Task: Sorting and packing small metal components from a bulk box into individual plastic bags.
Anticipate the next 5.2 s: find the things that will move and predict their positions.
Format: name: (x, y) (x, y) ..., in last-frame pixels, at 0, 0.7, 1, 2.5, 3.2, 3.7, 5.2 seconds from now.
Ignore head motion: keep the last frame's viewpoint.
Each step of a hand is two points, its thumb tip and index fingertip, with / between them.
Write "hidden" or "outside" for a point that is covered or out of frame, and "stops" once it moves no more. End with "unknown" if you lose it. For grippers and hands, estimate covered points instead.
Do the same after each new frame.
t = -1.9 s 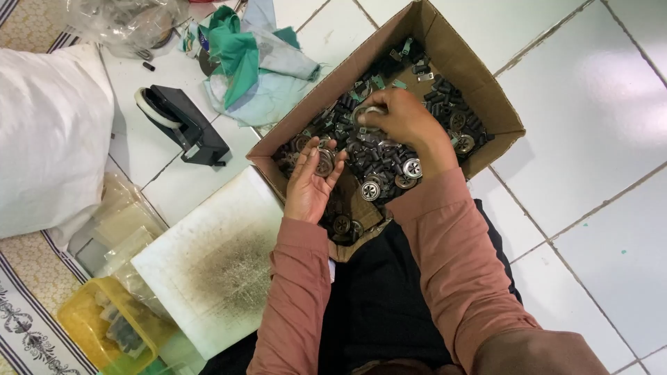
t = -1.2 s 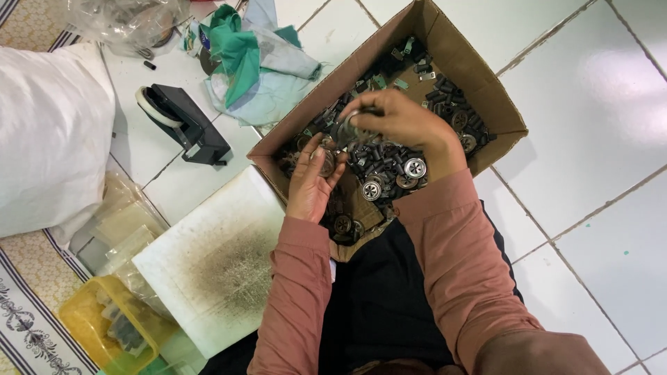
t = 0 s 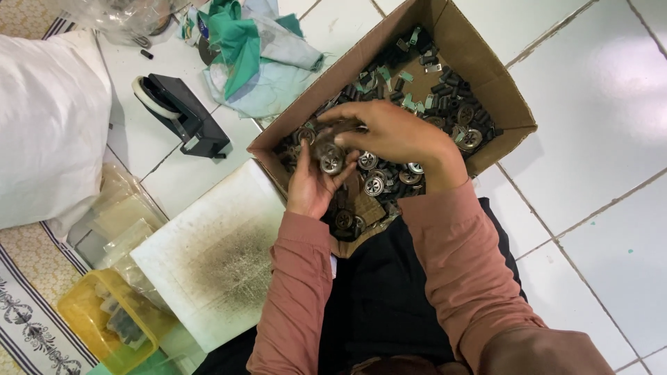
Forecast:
stack of round metal discs: (329, 159) (321, 157) (323, 156) (320, 159) (321, 148) (321, 159) (311, 153)
left hand: (300, 139)/(329, 134) (296, 141)/(319, 138) (314, 148)/(314, 126) (306, 144)/(308, 138) (310, 145)/(309, 121) (303, 142)/(309, 124) (293, 144)/(298, 126)
right hand: (343, 141)/(326, 122) (395, 110)/(394, 108) (387, 104)/(383, 97) (347, 130)/(342, 104) (383, 97)/(386, 94) (329, 144)/(329, 124) (407, 110)/(415, 61)

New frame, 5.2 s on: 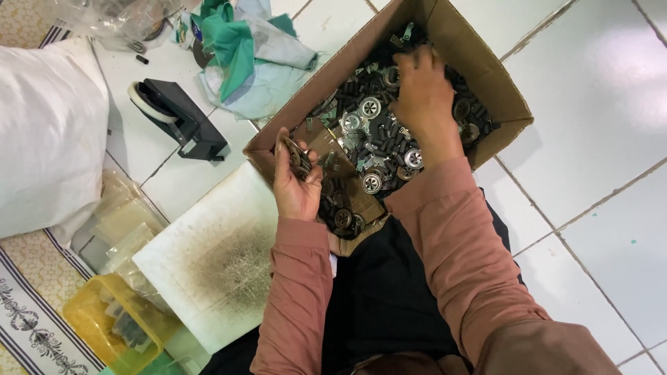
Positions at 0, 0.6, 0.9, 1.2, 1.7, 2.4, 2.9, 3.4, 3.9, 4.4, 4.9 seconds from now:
stack of round metal discs: (298, 156) (302, 156) (302, 156) (301, 156) (301, 156) (304, 154) (296, 180) (230, 282) (195, 270) (190, 270) (187, 266)
round silver metal disc: hidden hidden hidden hidden hidden (335, 98) (333, 120) (314, 221) (180, 289) (140, 289) (140, 289)
left hand: (279, 148)/(283, 129) (290, 149)/(287, 127) (289, 148)/(288, 128) (290, 148)/(285, 127) (290, 146)/(287, 128) (297, 145)/(292, 127) (287, 170)/(281, 151) (223, 279)/(215, 265) (182, 270)/(175, 257) (175, 271)/(170, 255) (173, 267)/(165, 252)
right hand: (392, 110)/(398, 60) (359, 120)/(342, 101) (361, 114)/(356, 113) (373, 95)/(357, 90) (355, 131)/(356, 115) (337, 88)/(329, 85) (337, 113)/(329, 98) (319, 191)/(319, 180) (206, 244)/(199, 235) (191, 216)/(184, 203) (205, 238)/(194, 231)

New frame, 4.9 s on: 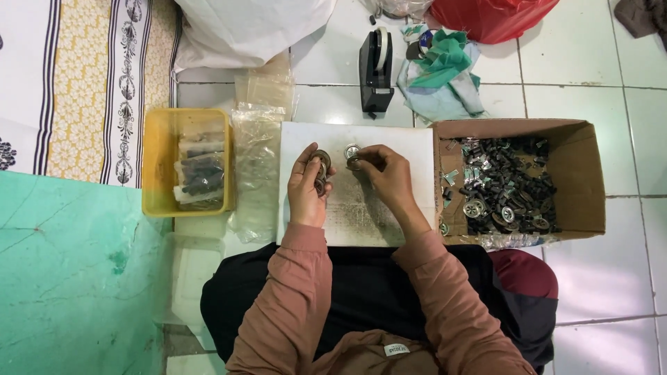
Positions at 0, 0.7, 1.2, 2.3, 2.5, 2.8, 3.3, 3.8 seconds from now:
round silver metal disc: hidden (341, 163) (357, 162) (354, 168) hidden hidden hidden hidden
round silver metal disc: hidden hidden hidden hidden hidden hidden (317, 148) (347, 162)
left hand: (317, 160)/(314, 145) (328, 161)/(331, 149) (314, 158)/(315, 147) (329, 159)/(330, 152) (346, 165)/(343, 161) (351, 165)/(342, 159) (315, 152)/(309, 152) (345, 165)/(338, 160)
right hand: (358, 165)/(359, 154) (343, 161)/(346, 157) (360, 159)/(363, 153) (364, 157)/(365, 157) (365, 153)/(367, 153) (366, 152)/(370, 154) (356, 168)/(362, 160) (353, 162)/(354, 155)

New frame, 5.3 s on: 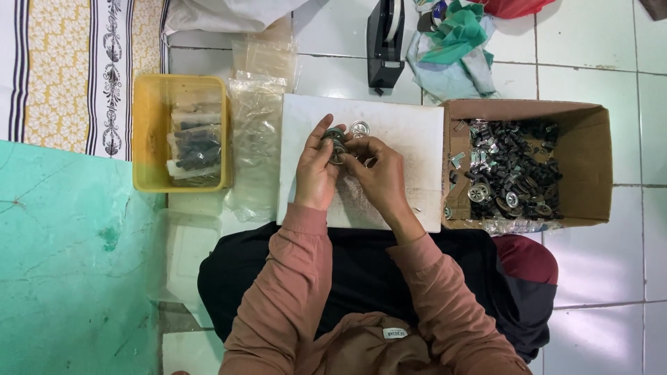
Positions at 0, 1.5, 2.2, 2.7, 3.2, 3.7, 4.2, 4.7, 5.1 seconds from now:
stack of round metal discs: (333, 144) (325, 146) (341, 161) (340, 161) (336, 161) (346, 161) (332, 146) (343, 154) (325, 146)
round silver metal disc: hidden (355, 149) (366, 157) (366, 160) (362, 159) (368, 159) (361, 180) stops
round silver metal disc: hidden hidden hidden hidden hidden hidden hidden (356, 152) (359, 195)
left hand: (329, 139)/(328, 116) (325, 137)/(322, 121) (363, 155)/(362, 140) (360, 156)/(357, 148) (355, 153)/(353, 145) (368, 159)/(364, 142) (333, 137)/(331, 124) (350, 148)/(351, 133) (323, 140)/(318, 118)
right hand: (340, 159)/(346, 147) (357, 155)/(364, 148) (369, 156)/(370, 145) (361, 170)/(361, 146) (362, 168)/(362, 143) (364, 170)/(368, 142) (366, 189)/(366, 177) (372, 165)/(375, 154) (364, 187)/(370, 174)

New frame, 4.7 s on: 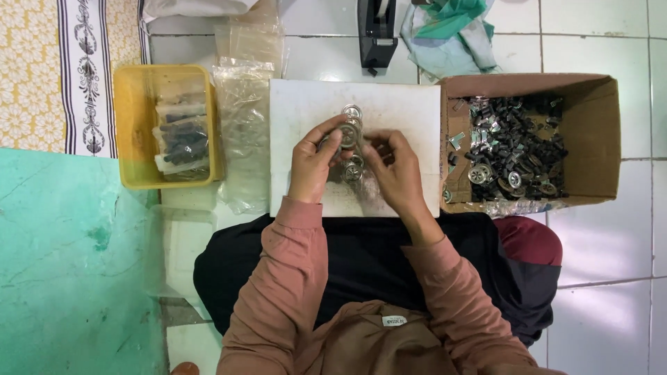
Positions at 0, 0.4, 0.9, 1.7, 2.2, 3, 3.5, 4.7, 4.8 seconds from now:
stack of round metal discs: (333, 140) (314, 132) (332, 138) (321, 138) (339, 143) (335, 144) (329, 140) (332, 143) (331, 147)
round silver metal disc: (347, 136) (352, 181) stops
round silver metal disc: hidden hidden hidden hidden (346, 138) (375, 132) (369, 127) hidden hidden
left hand: (339, 133)/(341, 117) (312, 126)/(306, 102) (330, 134)/(329, 110) (325, 136)/(313, 107) (352, 143)/(346, 125) (344, 138)/(344, 128) (336, 135)/(333, 125) (345, 139)/(340, 123) (348, 142)/(344, 131)
right hand: (364, 150)/(367, 137) (357, 172)/(362, 159) (364, 148)/(367, 141) (379, 119)/(380, 107) (371, 117)/(372, 115) (378, 125)/(378, 117) (367, 124)/(373, 113) (350, 138)/(356, 127) (350, 142)/(356, 135)

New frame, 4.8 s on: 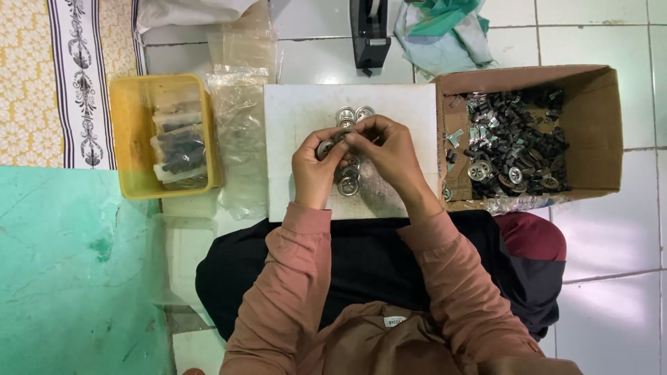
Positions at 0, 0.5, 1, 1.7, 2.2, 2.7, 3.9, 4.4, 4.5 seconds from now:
stack of round metal discs: (327, 147) (311, 138) (327, 139) (330, 145) (323, 138) (330, 148) (326, 134) (328, 146) (320, 140)
round silver metal disc: (344, 136) (367, 135) (365, 139) (364, 136) stops
round silver metal disc: hidden hidden hidden (357, 137) (366, 151) hidden (365, 148) hidden hidden
round silver metal disc: hidden hidden hidden hidden (332, 132) (350, 138) (368, 160) stops
round silver metal disc: hidden hidden hidden hidden hidden hidden (334, 129) (353, 143) (367, 151)
left hand: (344, 142)/(340, 131) (312, 133)/(308, 113) (326, 137)/(324, 114) (348, 140)/(343, 123) (329, 134)/(324, 120) (348, 141)/(343, 128) (327, 132)/(327, 118) (343, 140)/(342, 125) (322, 134)/(324, 111)
right hand: (345, 141)/(352, 134) (373, 137)/(378, 127) (365, 136)/(369, 129) (359, 136)/(362, 127) (365, 152)/(368, 141) (355, 147)/(360, 136) (372, 160)/(375, 152) (356, 146)/(361, 138) (367, 154)/(373, 141)

